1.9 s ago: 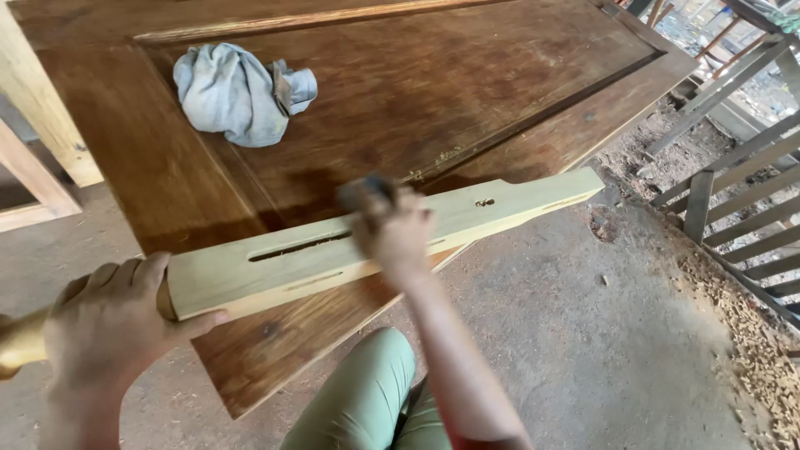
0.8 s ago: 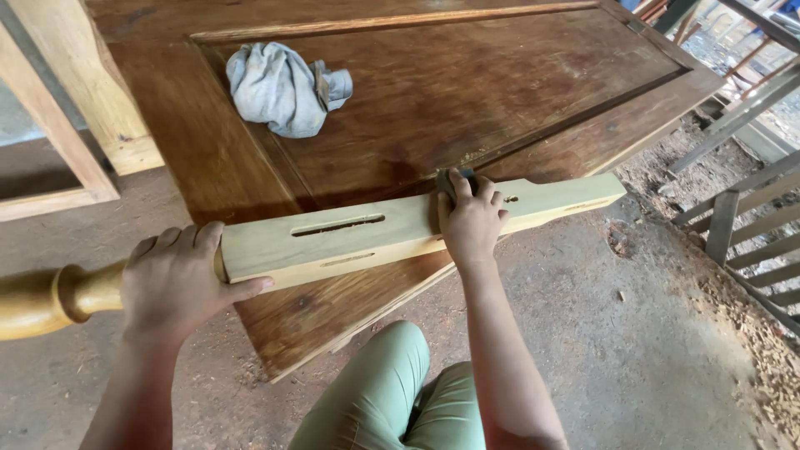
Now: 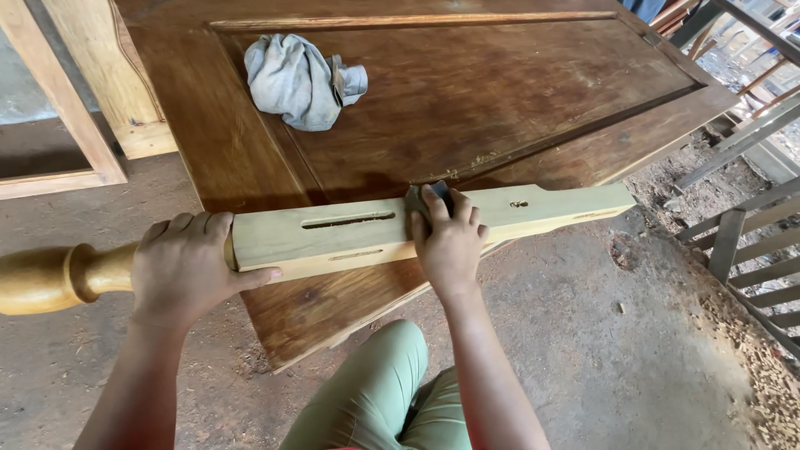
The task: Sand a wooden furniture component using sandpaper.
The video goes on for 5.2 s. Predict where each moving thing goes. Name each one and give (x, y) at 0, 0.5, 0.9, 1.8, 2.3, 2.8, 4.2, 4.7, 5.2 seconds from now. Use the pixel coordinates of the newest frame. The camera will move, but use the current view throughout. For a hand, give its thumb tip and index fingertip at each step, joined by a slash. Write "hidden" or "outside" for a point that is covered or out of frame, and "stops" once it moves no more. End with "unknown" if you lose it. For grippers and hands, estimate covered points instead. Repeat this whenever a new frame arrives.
folded dark sandpaper: (430, 200) (385, 208) (396, 216) (374, 213) (360, 216) (453, 205) (472, 198) (474, 197) (252, 227)
left hand: (275, 279)/(218, 228) (279, 277)/(222, 225) (279, 279)/(222, 222) (269, 236)/(203, 247) (266, 231)/(195, 238) (264, 228)/(196, 232) (271, 282)/(213, 226) (272, 281)/(212, 222) (270, 283)/(206, 238)
right hand: (414, 213)/(425, 190) (375, 224)/(382, 198) (388, 230)/(399, 203) (358, 236)/(368, 201) (343, 240)/(353, 207) (441, 215)/(463, 191) (472, 190)/(490, 191) (477, 191)/(489, 181) (243, 238)/(257, 187)

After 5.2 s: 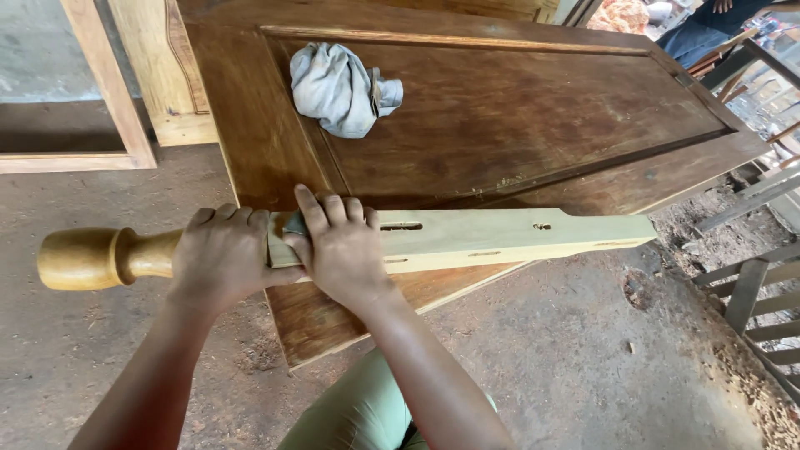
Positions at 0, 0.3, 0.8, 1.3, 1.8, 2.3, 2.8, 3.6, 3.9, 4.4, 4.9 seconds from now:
folded dark sandpaper: (298, 225) (429, 215) (283, 225) (429, 212) (355, 213) (300, 220) (439, 207) (502, 211) (386, 223) (509, 209) (461, 209)
left hand: (307, 281)/(251, 230) (309, 273)/(250, 225) (306, 274)/(253, 233) (263, 276)/(222, 220) (261, 282)/(223, 218) (262, 283)/(215, 225) (262, 284)/(215, 220) (261, 285)/(218, 219) (256, 287)/(216, 224) stops
right hand: (289, 235)/(307, 187) (414, 213)/(423, 203) (264, 245)/(282, 193) (410, 220)/(428, 195) (327, 228)/(346, 219) (275, 227)/(310, 185) (408, 213)/(450, 184) (475, 202)/(511, 193) (376, 218)/(416, 201) (489, 196)/(533, 192) (434, 202)/(473, 200)

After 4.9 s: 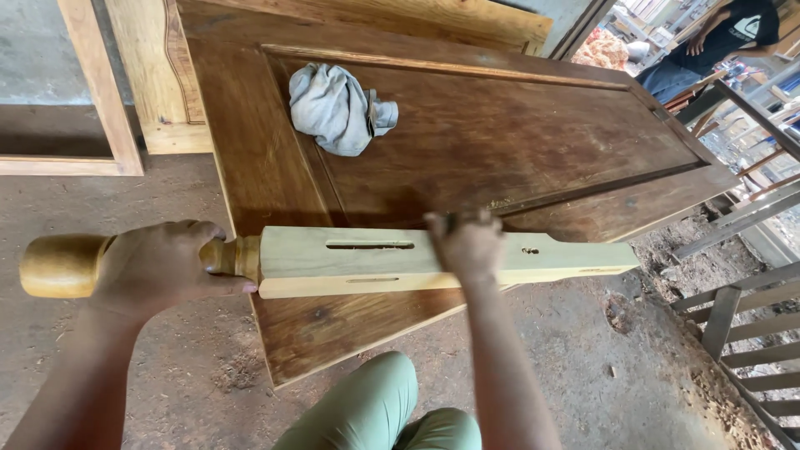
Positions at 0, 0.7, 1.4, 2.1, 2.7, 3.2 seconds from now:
folded dark sandpaper: (455, 224) (454, 222) (285, 246) (339, 249) (529, 233) (492, 238)
left hand: (249, 299)/(219, 232) (247, 298)/(206, 237) (251, 297)/(221, 233) (248, 303)/(213, 230) (251, 306)/(210, 248) (251, 302)/(206, 244)
right hand: (429, 216)/(466, 215) (430, 214)/(456, 218) (254, 251)/(303, 207) (322, 245)/(374, 207) (511, 223)/(549, 218) (466, 229)/(504, 211)

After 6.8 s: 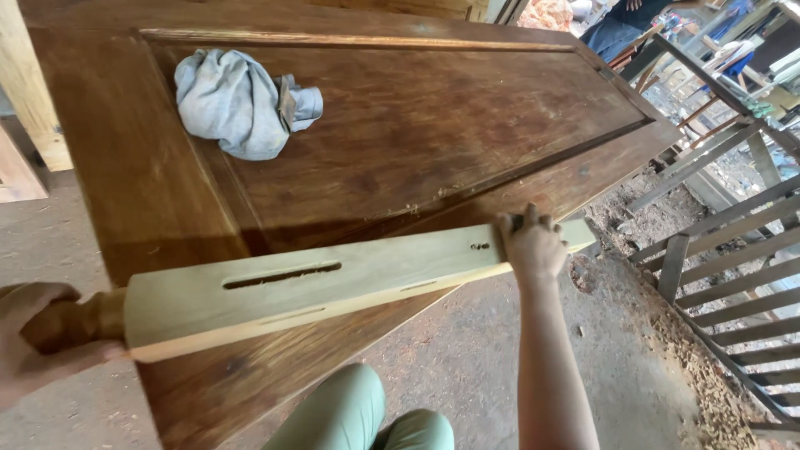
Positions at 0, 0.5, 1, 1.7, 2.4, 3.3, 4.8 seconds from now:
folded dark sandpaper: (519, 222) (574, 208) (517, 215) (208, 290) (391, 231) (475, 223) (221, 282)
right hand: (502, 214)/(532, 208) (556, 201)/(586, 211) (503, 203)/(535, 201) (176, 296)/(236, 233) (357, 230)/(402, 207) (446, 215)/(485, 203) (190, 285)/(250, 226)

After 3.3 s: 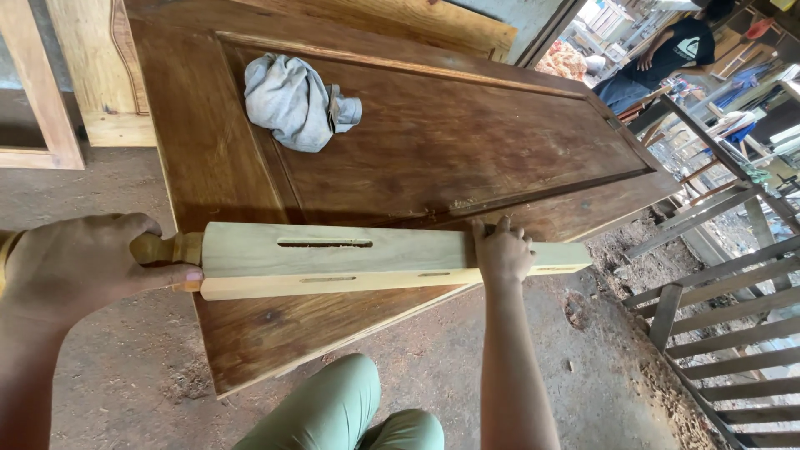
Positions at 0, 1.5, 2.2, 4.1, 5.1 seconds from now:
wooden furniture leg with turned end and slots: (326, 256) (323, 256) (323, 255) (307, 262) (319, 261)
folded dark sandpaper: (492, 230) (284, 244) (384, 233) (484, 226) (411, 230)
left hand: (185, 296)/(132, 231) (187, 293)/(144, 237) (192, 289)/(142, 244) (158, 281)/(133, 254) (184, 298)/(128, 241)
right hand: (468, 219)/(503, 214) (261, 242)/(310, 202) (362, 222)/(403, 211) (471, 215)/(501, 207) (383, 222)/(419, 204)

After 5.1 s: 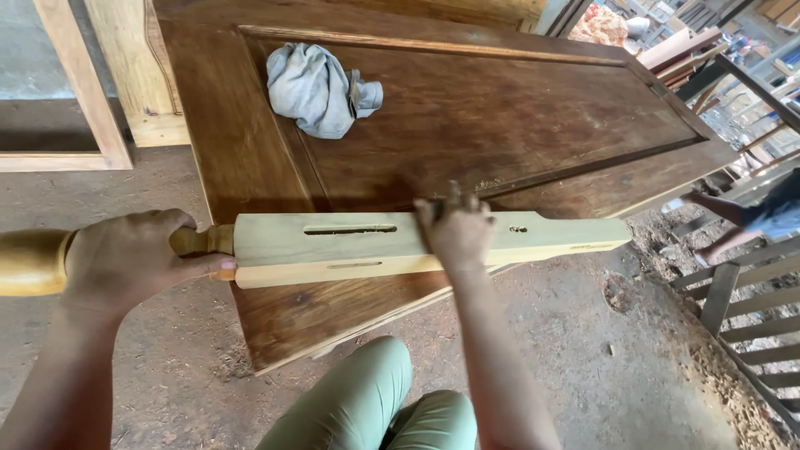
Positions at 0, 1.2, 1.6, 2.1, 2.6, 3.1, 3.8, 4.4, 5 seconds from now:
wooden furniture leg with turned end and slots: (351, 243) (353, 247) (352, 230) (356, 233) (349, 220) (351, 226) (354, 230) (360, 187) (365, 217)
folded dark sandpaper: (440, 209) (562, 235) (559, 206) (562, 205) (532, 186) (536, 197) (540, 228) (533, 197) (538, 190)
left hand: (229, 280)/(176, 230) (268, 292)/(243, 203) (258, 251)/(229, 234) (259, 261)/(237, 220) (263, 223)/(224, 225) (260, 238)/(224, 230) (262, 272)/(236, 202) (276, 222)/(247, 161) (286, 228)/(268, 193)
right hand: (412, 202)/(447, 182) (538, 219)/(582, 231) (533, 192)/(569, 196) (534, 194)/(582, 199) (504, 181)/(549, 174) (508, 191)/(556, 185) (513, 219)/(558, 216) (507, 191)/(549, 189) (506, 190)/(563, 173)

